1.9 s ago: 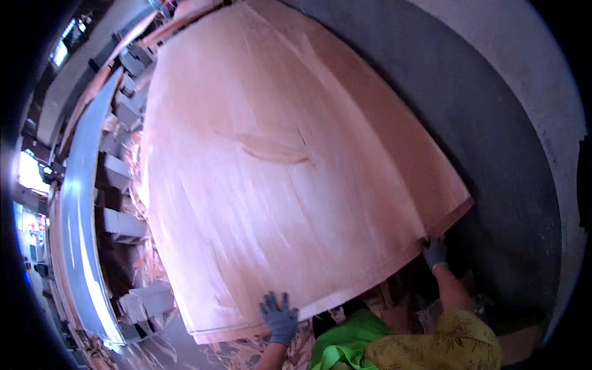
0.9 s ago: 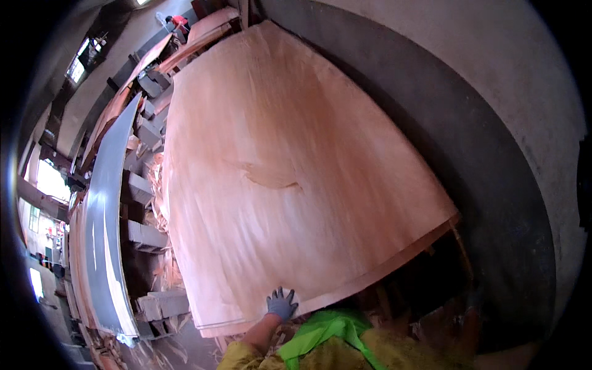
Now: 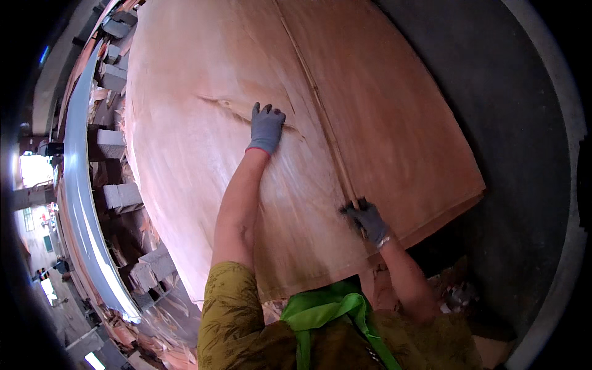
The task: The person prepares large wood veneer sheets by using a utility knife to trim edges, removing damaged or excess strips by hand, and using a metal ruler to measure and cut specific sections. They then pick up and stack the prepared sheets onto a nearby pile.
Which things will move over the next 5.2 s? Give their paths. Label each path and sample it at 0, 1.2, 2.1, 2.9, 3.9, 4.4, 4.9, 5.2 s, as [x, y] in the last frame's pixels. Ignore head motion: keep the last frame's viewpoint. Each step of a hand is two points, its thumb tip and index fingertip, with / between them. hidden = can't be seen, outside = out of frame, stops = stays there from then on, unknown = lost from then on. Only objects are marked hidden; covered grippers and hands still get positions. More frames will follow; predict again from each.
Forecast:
long bamboo stick: [316, 97] [242, 72] [118, 238] [99, 258] [93, 286] [102, 302] [90, 296] [84, 298]
pointed veneer offcut: [113, 282] [113, 282] [113, 282] [117, 289] outside outside hidden hidden
left hand: [280, 121]/[281, 120] [239, 324]/[239, 323] [226, 342]/[220, 335] [136, 314]/[131, 320] outside outside outside [168, 361]/[170, 361]
right hand: [347, 206]/[345, 209] [335, 207]/[337, 214] [227, 305]/[232, 307] [152, 297]/[155, 298] [127, 304]/[130, 306] [122, 312]/[124, 313] [108, 307]/[110, 308] [102, 308]/[104, 309]

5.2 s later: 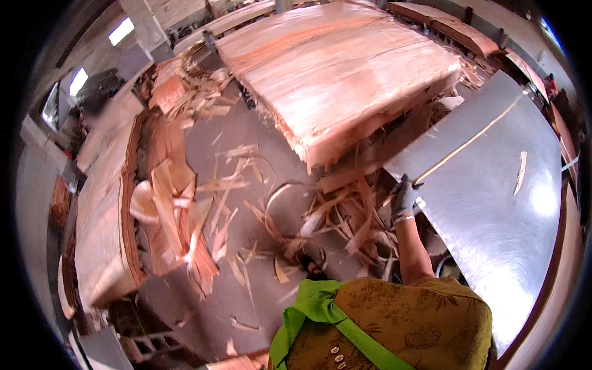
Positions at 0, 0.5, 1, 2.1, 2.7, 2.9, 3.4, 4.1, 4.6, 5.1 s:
long bamboo stick: [467, 142] [374, 63] [284, 62] [261, 56] [255, 67] [254, 68] [249, 74] [263, 66] [258, 63] [258, 73]
large cracked veneer sheet: [356, 79] [356, 79] [356, 79] [356, 79] [356, 79] [269, 63] [272, 61] [253, 35] [248, 30] [241, 30]
left hand: [248, 328]/[250, 329] [237, 149]/[237, 146] [237, 99]/[241, 99] [213, 80]/[215, 78] [209, 87]/[210, 86] [208, 89]/[209, 88] [205, 94]/[206, 92] [195, 102]/[196, 103] [184, 104]/[185, 105] [154, 121]/[155, 123]
right hand: [405, 175]/[405, 182] [342, 125]/[342, 130] [249, 100]/[250, 105] [249, 84]/[252, 84] [242, 81]/[245, 79] [243, 81]/[246, 79] [246, 77]/[247, 77] [245, 46]/[245, 43] [250, 30]/[248, 28] [243, 27]/[242, 26]

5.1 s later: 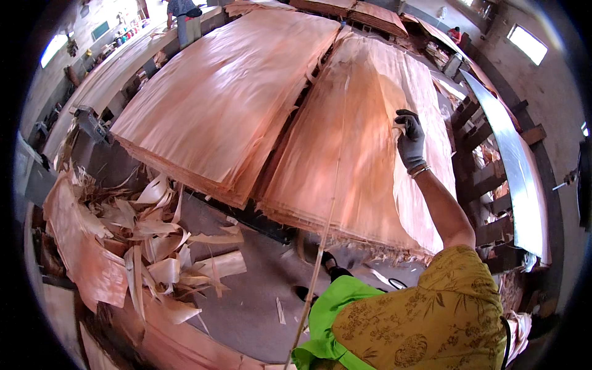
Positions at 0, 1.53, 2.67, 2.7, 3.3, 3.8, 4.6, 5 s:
long bamboo stick: [335, 192] [376, 228] [454, 249] [456, 249] [480, 248] [493, 249] [523, 263] [530, 273]
large cracked veneer sheet: [393, 134] [389, 135] [397, 155] [394, 156] [409, 170] [434, 152] [469, 161] [489, 176]
left hand: outside [384, 231]/[378, 239] [368, 238]/[362, 240] [372, 233]/[365, 235] [402, 213]/[390, 211] [471, 186]/[469, 186] [531, 194]/[527, 195] [544, 212]/[541, 212]
right hand: [400, 127]/[399, 121] [387, 169]/[386, 162] [453, 197]/[455, 204] [457, 200]/[459, 206] [472, 215]/[473, 220] [485, 208]/[486, 214] [522, 221]/[522, 221] [535, 235]/[535, 232]

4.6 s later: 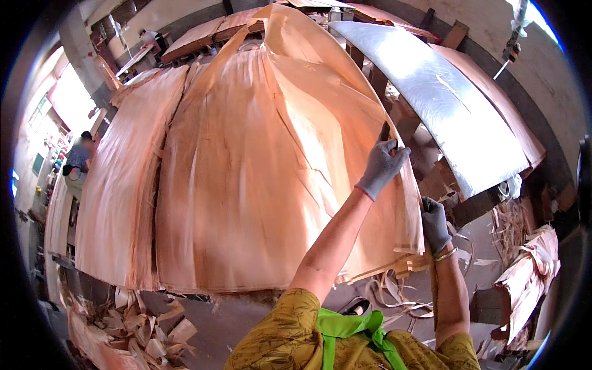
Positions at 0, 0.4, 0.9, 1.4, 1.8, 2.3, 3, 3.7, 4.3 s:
long bamboo stick: [434, 287] [484, 270] [511, 215] [525, 182] [529, 174] [525, 177] [520, 181] hidden hidden
large cracked veneer sheet: [324, 139] [410, 140] [450, 103] [474, 100] [484, 106] [470, 110] [474, 130] [470, 117] [467, 111]
left hand: [406, 149]/[395, 157] [476, 149]/[468, 152] [504, 118]/[498, 121] [507, 111]/[502, 113] [507, 122]/[503, 122] [503, 145]/[500, 140] [461, 190]/[452, 193] [447, 193]/[444, 194] [448, 196]/[444, 197]
right hand: [413, 207]/[411, 207] [473, 197]/[471, 193] [501, 154]/[498, 153] [512, 135]/[511, 136] [517, 137]/[516, 139] [512, 142]/[513, 144] [507, 155]/[507, 159] [514, 163]/[515, 167] [512, 153]/[513, 159]

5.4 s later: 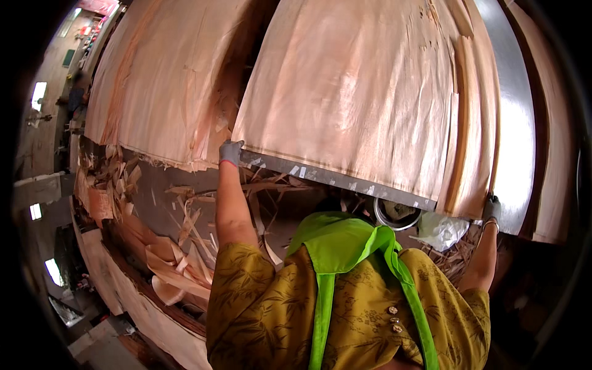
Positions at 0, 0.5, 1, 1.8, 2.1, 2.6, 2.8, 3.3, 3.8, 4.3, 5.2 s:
long bamboo stick: hidden hidden hidden [463, 245] [472, 245] [501, 204] [511, 204] [474, 118] [455, 55] [434, 13] [488, 64]
large cracked veneer sheet: [375, 88] [377, 96] [395, 72] [392, 44] [395, 48] [409, 52] [414, 54] [409, 50] [400, 40] [413, 35] [415, 47]
left hand: [244, 141]/[239, 140] [238, 142]/[238, 145] [250, 136]/[234, 124] [353, 160]/[346, 135] [351, 157]/[344, 133] unknown
right hand: [489, 192]/[488, 199] [498, 194]/[498, 201] [492, 211]/[496, 213] [452, 278]/[452, 283] [461, 273]/[461, 278] [473, 279]/[474, 282] [477, 287]/[476, 292] [440, 256]/[441, 266] [462, 170]/[460, 178] [444, 109]/[446, 117] [445, 170]/[444, 181]

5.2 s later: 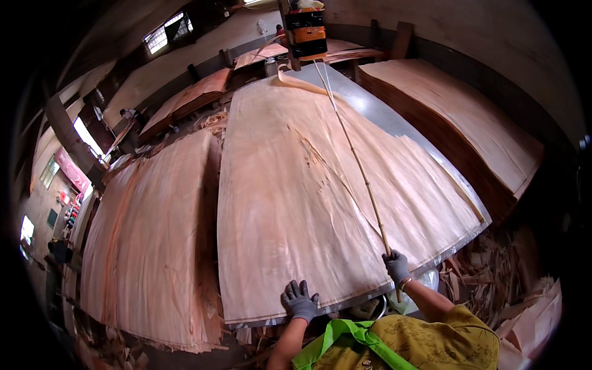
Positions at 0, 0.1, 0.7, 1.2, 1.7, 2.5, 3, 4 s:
long bamboo stick: [358, 162] [369, 160] [371, 186] [359, 191] [325, 178] [279, 234] [205, 239] hidden
large cracked veneer sheet: [328, 185] [331, 183] [338, 193] [336, 196] [328, 196] [304, 216] stops
long veneer strip: hidden hidden hidden hidden hidden [229, 332] [229, 332] [228, 299]
left hand: [316, 294]/[302, 281] [317, 293]/[304, 280] [314, 294]/[300, 280] [314, 294]/[300, 280] [318, 293]/[304, 280] [312, 303]/[300, 288] [260, 364]/[252, 361] [261, 337]/[255, 334]
right hand: [384, 255]/[388, 262] [396, 268]/[400, 274] [385, 277]/[389, 278] [363, 253]/[366, 260] [357, 227]/[362, 234] [338, 253]/[338, 253] [273, 257]/[271, 250] [257, 262]/[260, 251]

